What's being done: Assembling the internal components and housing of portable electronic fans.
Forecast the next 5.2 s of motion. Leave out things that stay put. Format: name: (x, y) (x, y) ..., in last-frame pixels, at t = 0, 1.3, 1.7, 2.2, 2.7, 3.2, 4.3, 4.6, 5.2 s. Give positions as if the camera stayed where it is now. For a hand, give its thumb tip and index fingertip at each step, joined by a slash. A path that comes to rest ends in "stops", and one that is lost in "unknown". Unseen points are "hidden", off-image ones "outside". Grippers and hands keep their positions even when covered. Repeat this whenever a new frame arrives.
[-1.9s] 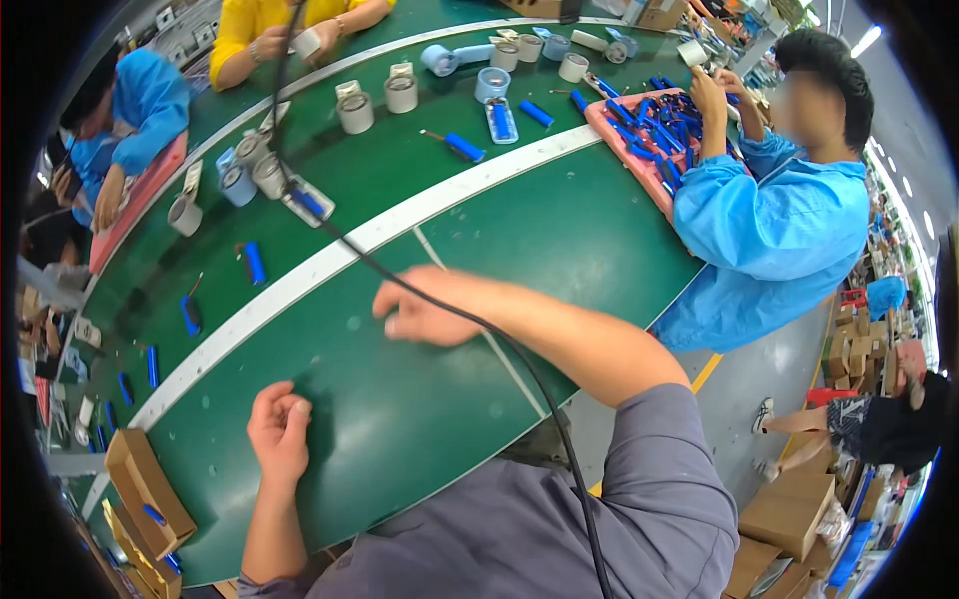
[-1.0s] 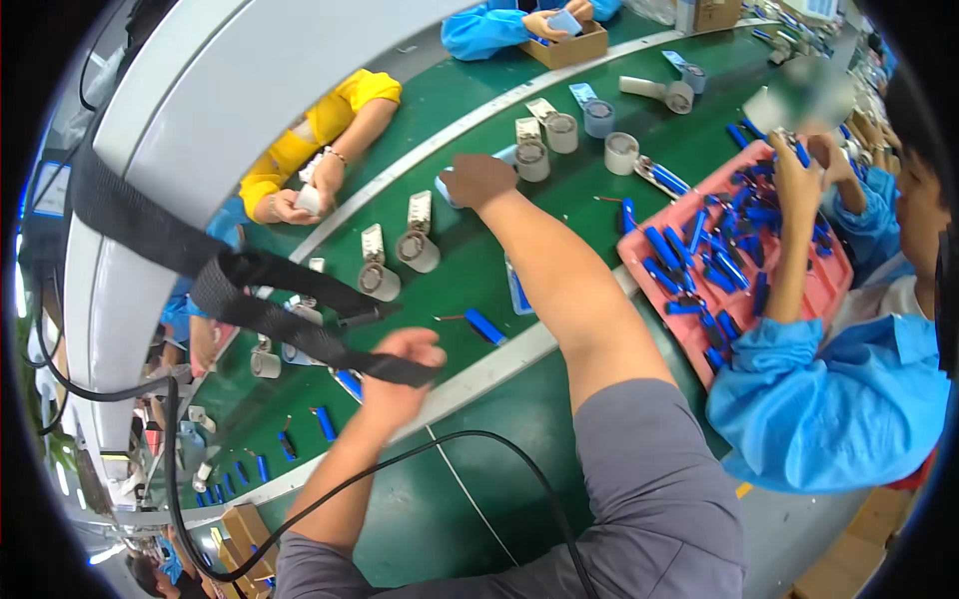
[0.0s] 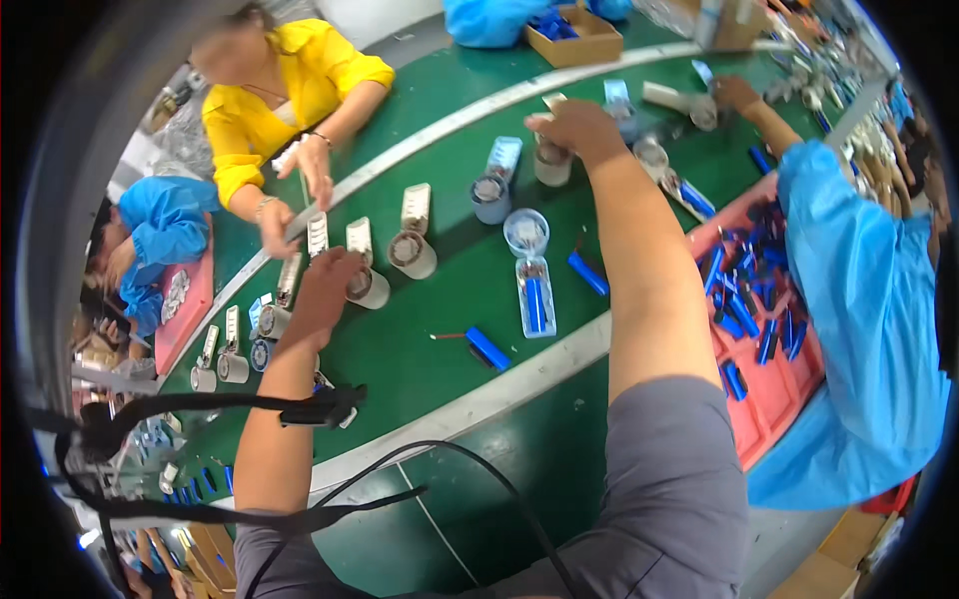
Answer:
bunch of open fan housings: hidden hidden (382, 290) (343, 416) (287, 547) (272, 543) stops
light blue fan housing: (496, 183) hidden (438, 285) (356, 391) (286, 546) (267, 548) stops
white fan housing: hidden hidden hidden hidden (284, 332) (284, 332) (284, 332) (280, 309) (291, 305)
white fan housing: hidden hidden hidden hidden (315, 319) (315, 319) hidden hidden (306, 272)
left hand: (348, 252)/(341, 250) (416, 233)/(394, 245) (400, 249)/(388, 247) (333, 383)/(313, 350) (271, 538)/(263, 517) (271, 565)/(252, 548) (382, 578)/(380, 570) stops
right hand: (529, 118)/(554, 111) (423, 215)/(451, 193) (422, 233)/(434, 217) (357, 361)/(347, 309) (277, 525)/(274, 511) (292, 415)/(291, 391) (350, 258)/(367, 211) (345, 257)/(347, 201) (349, 276)/(346, 234)

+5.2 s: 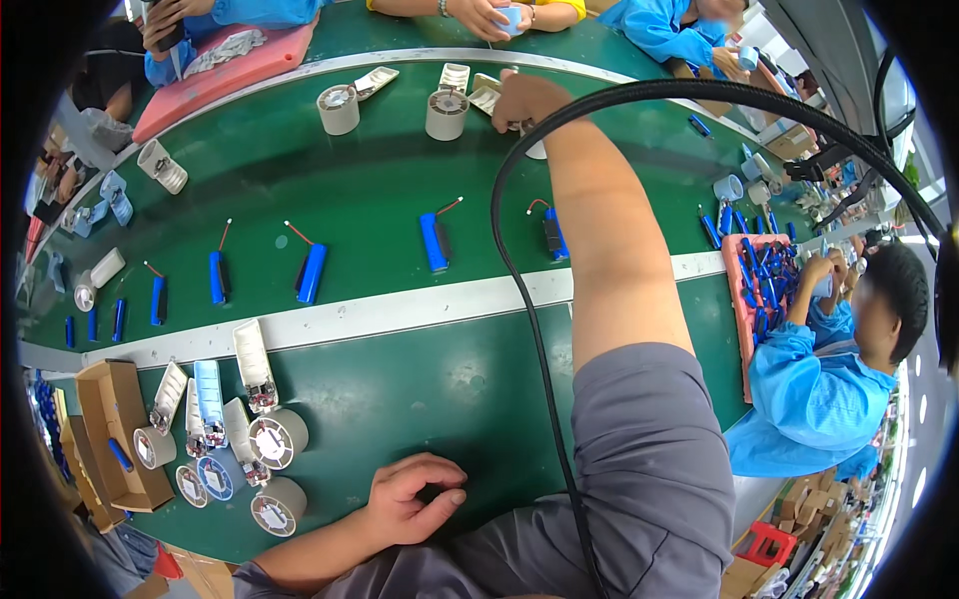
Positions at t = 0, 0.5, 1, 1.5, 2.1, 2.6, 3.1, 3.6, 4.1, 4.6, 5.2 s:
white fan housing: (491, 102) (414, 277) (316, 459) stops
white fan housing: (512, 90) (467, 290) (364, 357) (448, 539) (461, 425) (443, 431) (401, 469) (374, 475) (360, 478) (403, 463) (434, 463)
blue battery with wire lead: (554, 234) (554, 234) (554, 234) (554, 234) (563, 246) (569, 253) (478, 482) (468, 494) (458, 506) (447, 518) (421, 487)
left hand: (457, 491)/(458, 481) (481, 491)/(475, 475) (459, 471)/(419, 420) (449, 487)/(474, 482) (435, 394)/(473, 401) (454, 444)/(462, 417) (436, 445)/(419, 396) (461, 421)/(444, 391) (452, 418)/(431, 390) (376, 415)/(420, 373) (412, 425)/(441, 405)
right hand: (505, 127)/(508, 95) (445, 248)/(448, 196) (365, 306)/(390, 268) (449, 499)/(432, 471) (600, 210)/(598, 194) (561, 210)/(557, 212) (457, 452)/(454, 467) (484, 422)/(477, 411) (476, 416)/(479, 407) (448, 492)/(454, 491) (441, 454)/(445, 454)

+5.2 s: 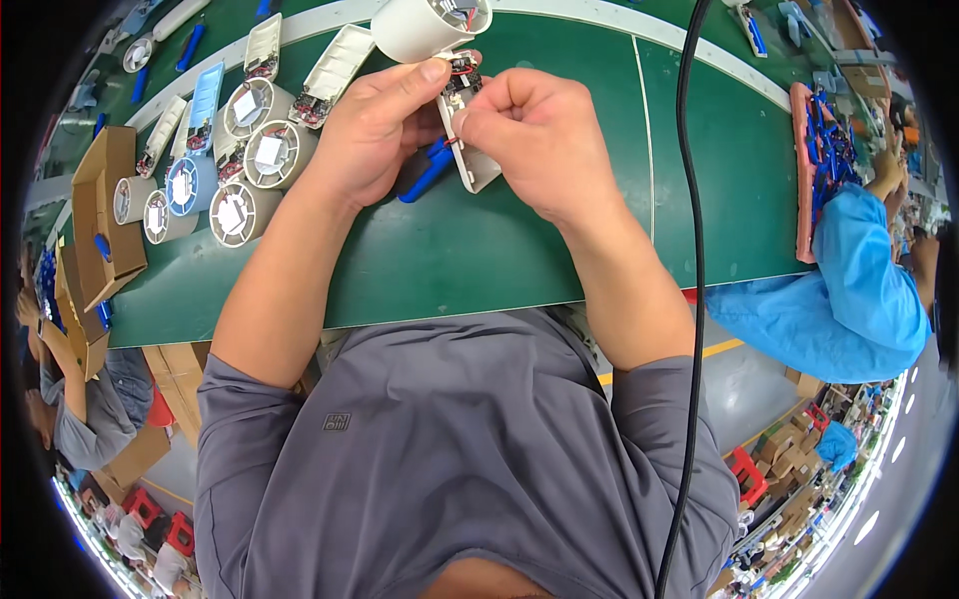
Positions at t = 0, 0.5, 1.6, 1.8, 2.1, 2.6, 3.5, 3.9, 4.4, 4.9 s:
white fan housing: (453, 78) (452, 84) (452, 92) (453, 94) (454, 97) (458, 98) (435, 68) (400, 44) (412, 55) (429, 62)
blue battery with wire lead: (427, 171) (426, 164) (431, 168) (431, 170) (431, 171) (435, 163) (440, 157) (425, 121) (484, 120) (468, 118)
left hand: (434, 56)/(473, 65) (446, 58)/(470, 70) (444, 55)/(470, 71) (440, 58)/(465, 72) (437, 61)/(460, 74) (452, 60)/(473, 79) (429, 52)/(462, 56) (347, 27)/(407, 14) (405, 59)/(440, 34) (434, 60)/(475, 56)
right hand: (462, 120)/(468, 124) (465, 110)/(466, 112) (466, 101)/(470, 106) (471, 107)/(475, 111) (471, 105)/(477, 110) (467, 96)/(468, 102) (474, 75)/(472, 87) (466, 126)/(460, 117) (484, 159)/(509, 135) (472, 149)/(490, 128)

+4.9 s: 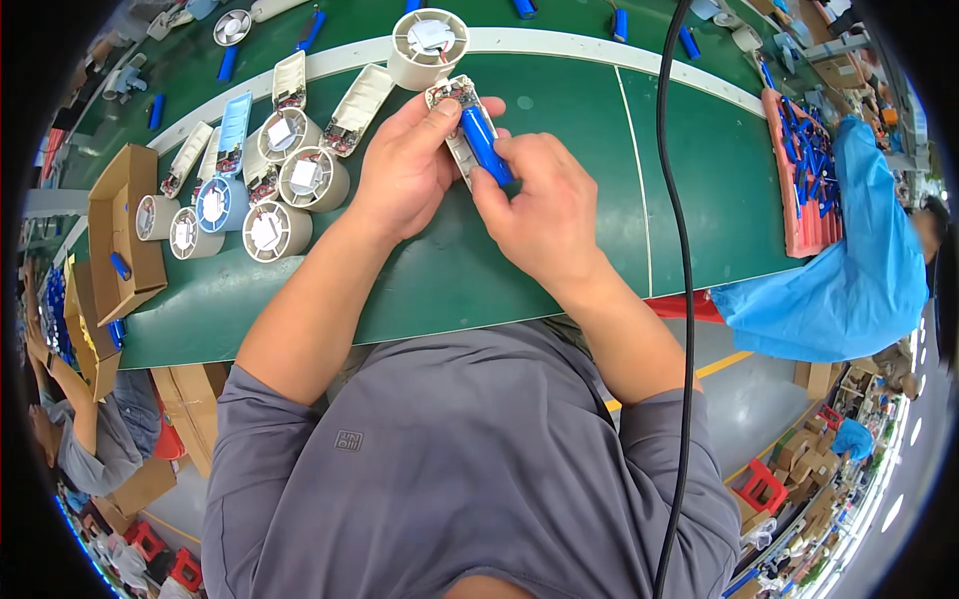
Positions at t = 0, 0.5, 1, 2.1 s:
blue battery with wire lead: (485, 145) (515, 166) (512, 161) (487, 148)
left hand: (452, 97)/(484, 93) (450, 119)/(472, 94) (476, 122)/(482, 108) (472, 119)/(481, 118)
right hand: (486, 175)/(502, 156) (543, 163)/(536, 173) (515, 176)/(525, 164) (488, 175)/(496, 153)

